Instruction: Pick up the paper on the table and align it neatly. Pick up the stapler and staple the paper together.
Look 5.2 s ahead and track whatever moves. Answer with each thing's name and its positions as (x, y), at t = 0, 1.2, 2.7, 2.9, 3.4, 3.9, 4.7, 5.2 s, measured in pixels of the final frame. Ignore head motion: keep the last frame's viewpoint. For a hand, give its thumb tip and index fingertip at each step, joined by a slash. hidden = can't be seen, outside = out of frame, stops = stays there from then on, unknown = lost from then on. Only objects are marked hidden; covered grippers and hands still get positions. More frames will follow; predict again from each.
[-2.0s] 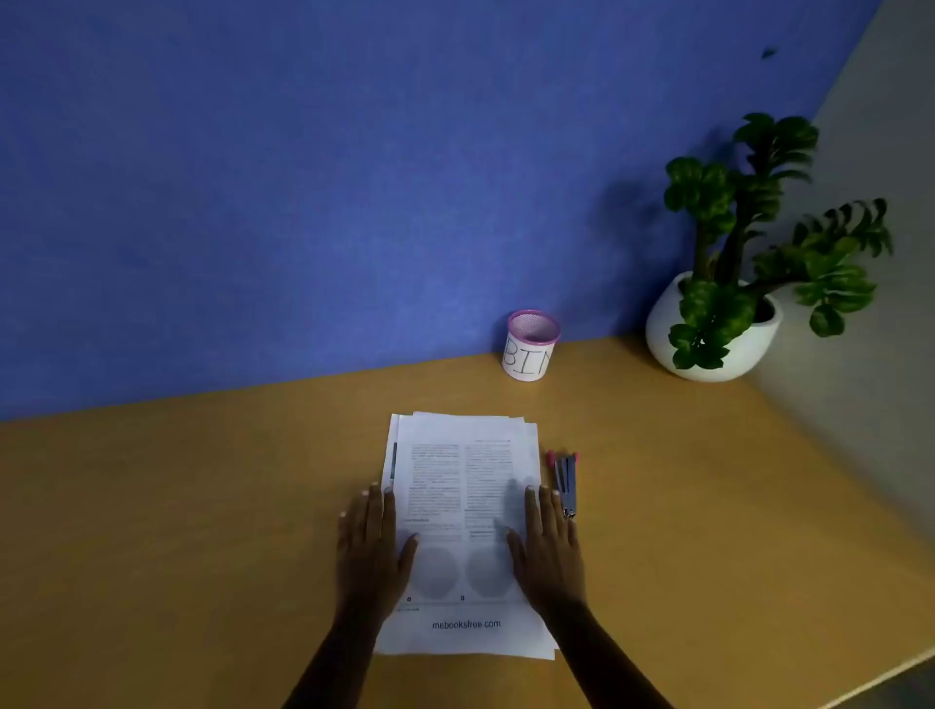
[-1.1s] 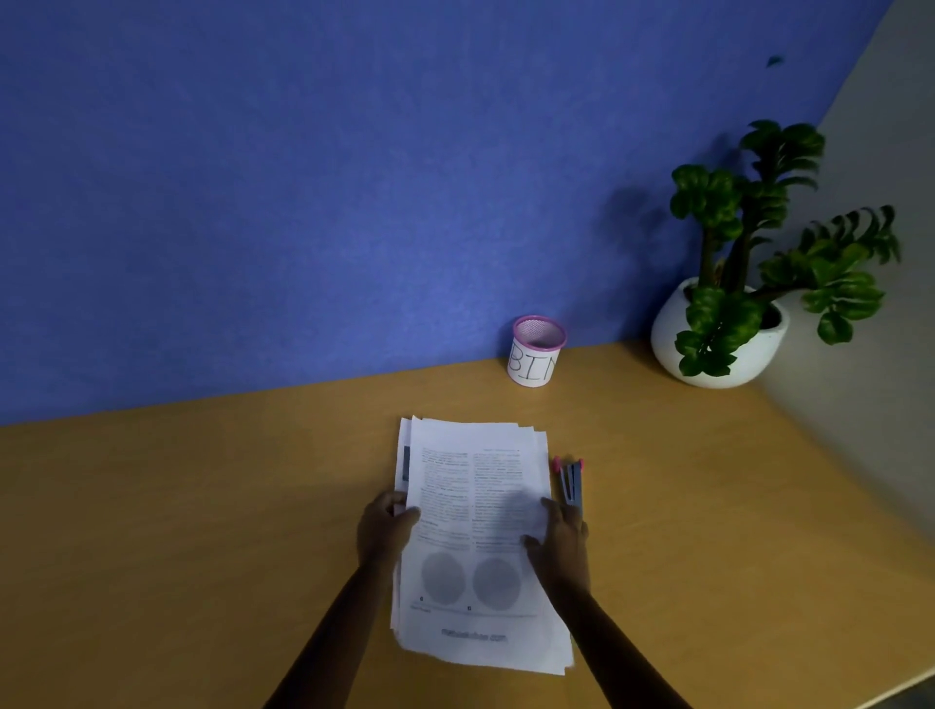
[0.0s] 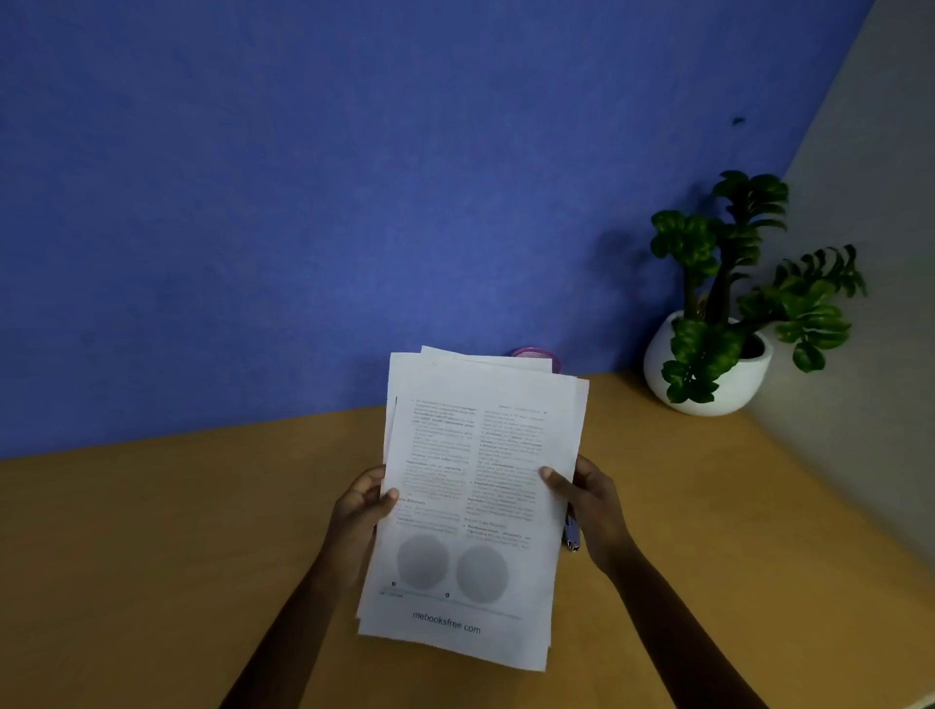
stack of printed white paper: (472, 507) (457, 430) (464, 475) stops
blue and pink stapler: (571, 532) hidden (565, 504) (559, 499) (571, 423) (517, 457) (513, 442) (520, 445)
left hand: (396, 493)/(400, 470) (494, 396)/(486, 359) (409, 408)/(409, 414) (410, 402)/(412, 405) (422, 385)/(420, 396) (443, 390)/(446, 399) (459, 392)/(464, 386) (470, 391)/(467, 398)
right hand: (544, 474)/(539, 450) (475, 377)/(454, 379) (564, 526)/(582, 489) (564, 514)/(577, 514) (603, 400)/(584, 395) (512, 400)/(479, 418) (472, 386)/(467, 396) (479, 389)/(477, 401)

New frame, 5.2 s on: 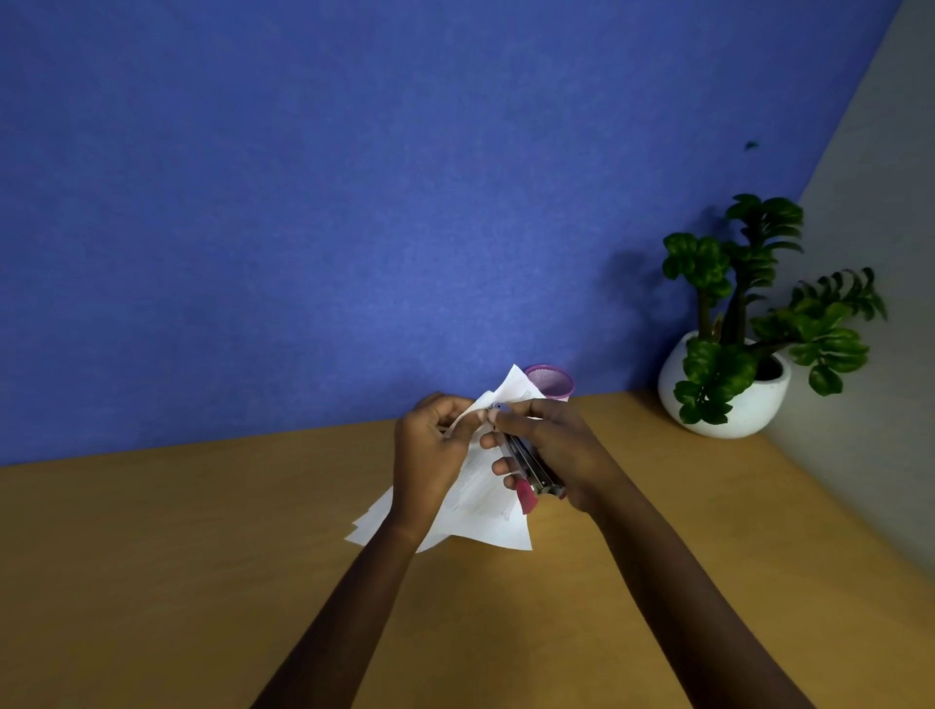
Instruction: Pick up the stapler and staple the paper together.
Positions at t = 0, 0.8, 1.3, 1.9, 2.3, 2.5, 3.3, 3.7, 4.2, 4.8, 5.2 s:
stack of printed white paper: (475, 482) (481, 507) (482, 505) (480, 507) (486, 514) (491, 519) (496, 498) (501, 494) (496, 496) (497, 503) (495, 507)
blue and pink stapler: (526, 460) (580, 402) (524, 468) (522, 468) (524, 463) (533, 458) (528, 477) (528, 455) (523, 455) (525, 460) (520, 465)
left hand: (479, 407)/(477, 413) (467, 429)/(458, 435) (473, 416)/(473, 427) (483, 417)/(477, 419) (496, 412)/(485, 412) (502, 411)/(489, 412) (474, 422)/(483, 419) (480, 409)/(489, 404) (478, 414)/(490, 410) (482, 420)/(487, 415) (479, 420)/(482, 411)
right hand: (488, 405)/(486, 416) (562, 353)/(562, 367) (486, 417)/(489, 422) (485, 415)/(492, 420) (497, 405)/(508, 409) (503, 400)/(515, 399) (485, 434)/(505, 421) (488, 412)/(502, 401) (481, 410)/(500, 401) (486, 415)/(500, 412) (485, 408)/(486, 423)

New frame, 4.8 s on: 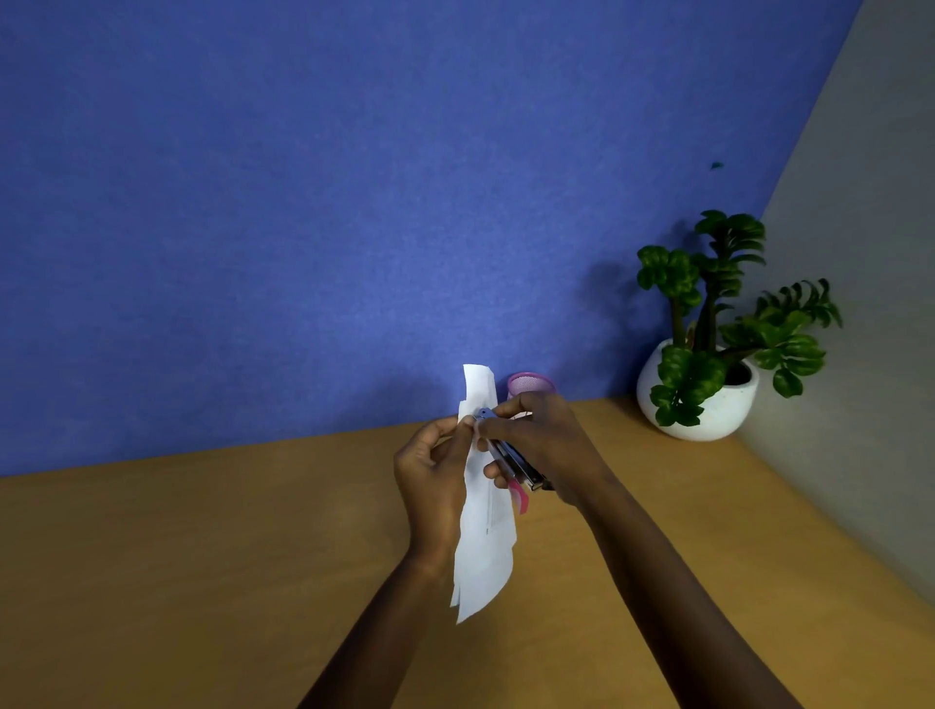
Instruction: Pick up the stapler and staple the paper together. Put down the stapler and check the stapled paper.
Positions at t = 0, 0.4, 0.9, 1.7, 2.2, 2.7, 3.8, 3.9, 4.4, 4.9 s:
stack of printed white paper: (484, 501) (482, 506) (482, 511) (441, 385) (484, 501) (482, 494) (466, 473) (462, 472) (457, 476) (459, 480)
blue and pink stapler: (510, 460) (505, 465) (500, 464) (503, 452) (503, 445) (508, 447) (560, 526) (562, 530) (558, 531) (570, 537)
left hand: (469, 422)/(473, 417) (466, 422)/(468, 414) (464, 416)/(474, 411) (464, 395)/(475, 396) (464, 398)/(476, 394) (469, 398)/(479, 394) (440, 394)/(443, 395) (437, 394)/(440, 396) (437, 400)/(441, 402) (443, 403)/(447, 403)
right hand: (472, 417)/(485, 415) (471, 411)/(472, 425) (472, 408)/(469, 426) (481, 402)/(471, 421) (480, 390)/(476, 407) (485, 394)/(479, 410) (563, 545)/(557, 531) (558, 551)/(555, 541) (553, 552)/(550, 522) (549, 552)/(543, 522)

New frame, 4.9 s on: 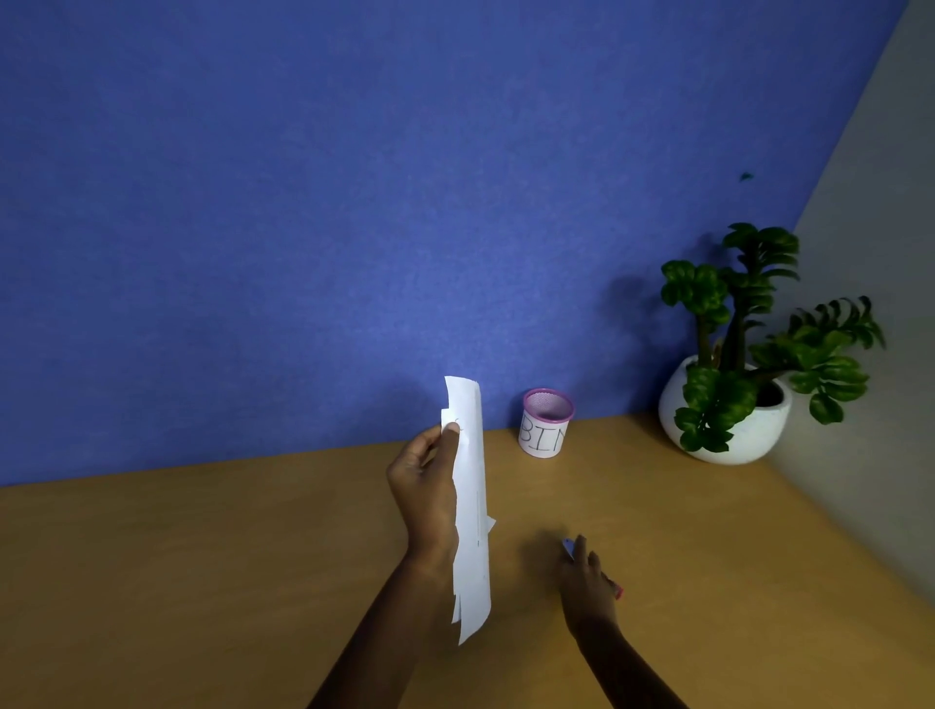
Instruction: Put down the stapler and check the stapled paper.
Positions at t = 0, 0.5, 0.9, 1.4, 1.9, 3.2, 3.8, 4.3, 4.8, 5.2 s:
stack of printed white paper: (470, 509) (481, 505) (513, 501) (510, 504) (520, 513) (520, 531) (514, 526) (525, 519) (525, 530) (520, 536)
blue and pink stapler: (587, 566) (599, 582) (624, 616) stops
left hand: (455, 426)/(459, 426) (466, 425)/(475, 426) (495, 400)/(515, 391) (506, 389)/(477, 358) (506, 387)/(506, 403) (520, 396)/(519, 406) (523, 398)/(521, 404) (518, 393)/(520, 397) (514, 392)/(515, 385) (519, 397)/(524, 393)
right hand: (565, 581)/(558, 548) (515, 448)/(509, 448) (518, 410)/(494, 399) (539, 388)/(517, 390) (530, 390)/(534, 377) (529, 405)/(535, 397) (529, 394)/(534, 365) (545, 386)/(537, 389) (539, 398)/(538, 392) (525, 403)/(530, 395)

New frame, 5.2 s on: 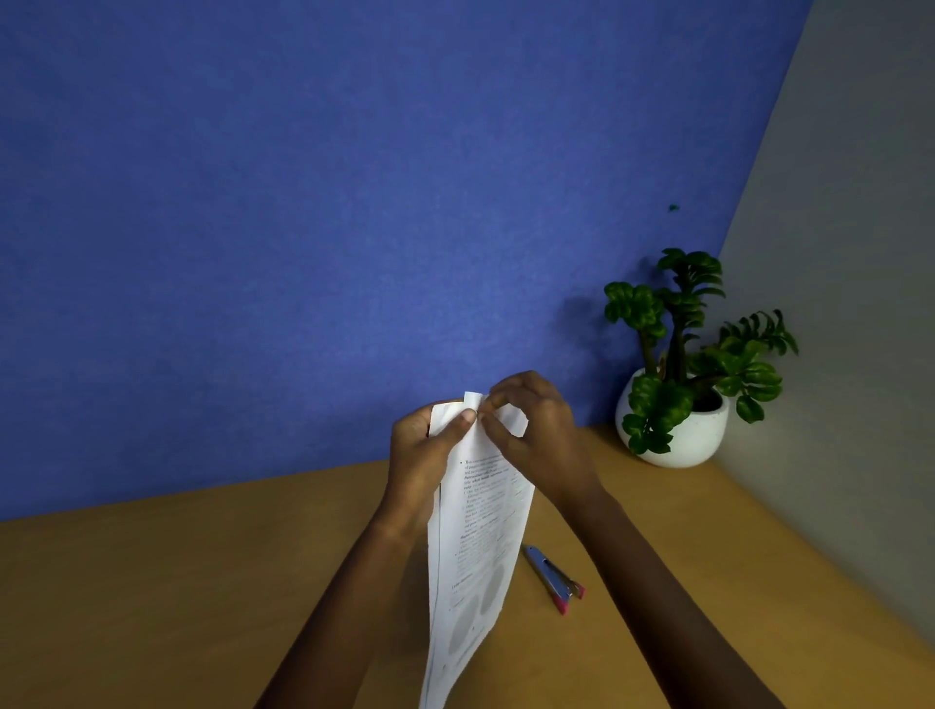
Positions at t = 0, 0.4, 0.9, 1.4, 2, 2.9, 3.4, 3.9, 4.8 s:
stack of printed white paper: (476, 534) (488, 542) (486, 537) (489, 533) (491, 527) (500, 527) (508, 533) (475, 525) (430, 558)
left hand: (473, 406)/(477, 403) (477, 412)/(488, 413) (473, 415)/(478, 410) (470, 413)/(473, 419) (464, 404)/(468, 411) (473, 409)/(473, 398) (459, 411)/(465, 418) (460, 406)/(463, 400) (383, 516)/(371, 518)
right hand: (478, 412)/(484, 405) (472, 411)/(489, 398) (480, 406)/(486, 394) (492, 403)/(484, 405) (479, 415)/(483, 404) (465, 408)/(483, 389) (463, 408)/(476, 396) (467, 406)/(475, 395) (505, 433)/(509, 427)

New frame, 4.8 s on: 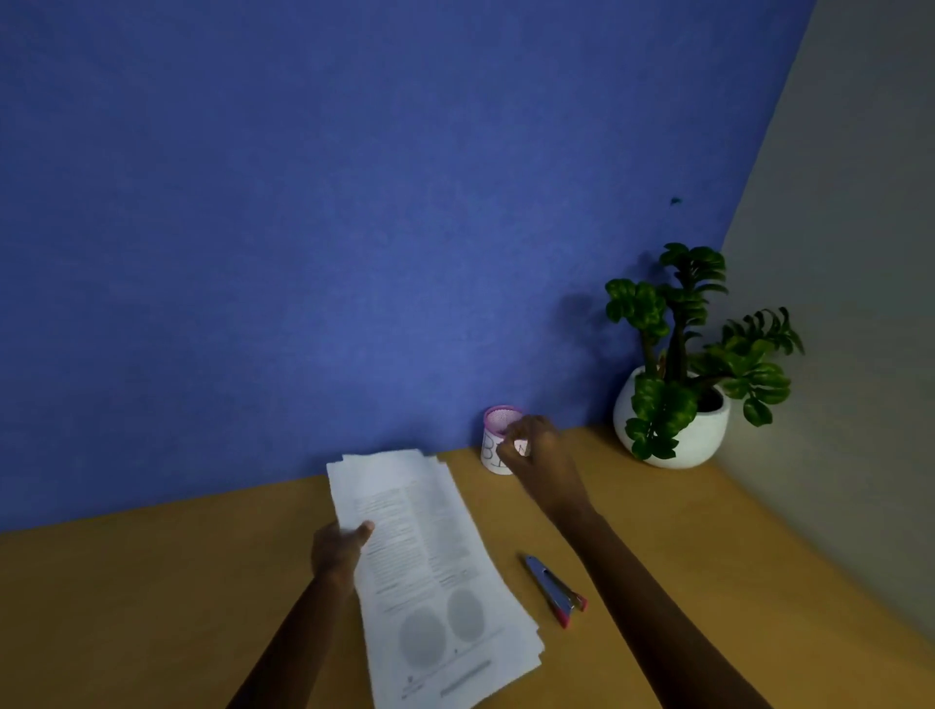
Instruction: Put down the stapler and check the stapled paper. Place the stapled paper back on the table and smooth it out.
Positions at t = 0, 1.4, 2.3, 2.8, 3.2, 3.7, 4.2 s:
stack of printed white paper: (425, 573) (451, 549) (455, 481) (454, 503) stops
left hand: (375, 530)/(362, 531) (405, 524)/(393, 506) (408, 462)/(415, 441) (424, 449)/(417, 436) (423, 486)/(428, 478) (411, 443)/(414, 439) (411, 446)/(416, 440)
right hand: (505, 442)/(509, 436) (527, 413)/(524, 422) (511, 465)/(504, 458) (491, 478)/(497, 451) (508, 485)/(512, 467) (534, 446)/(533, 440) (526, 456)/(519, 443)

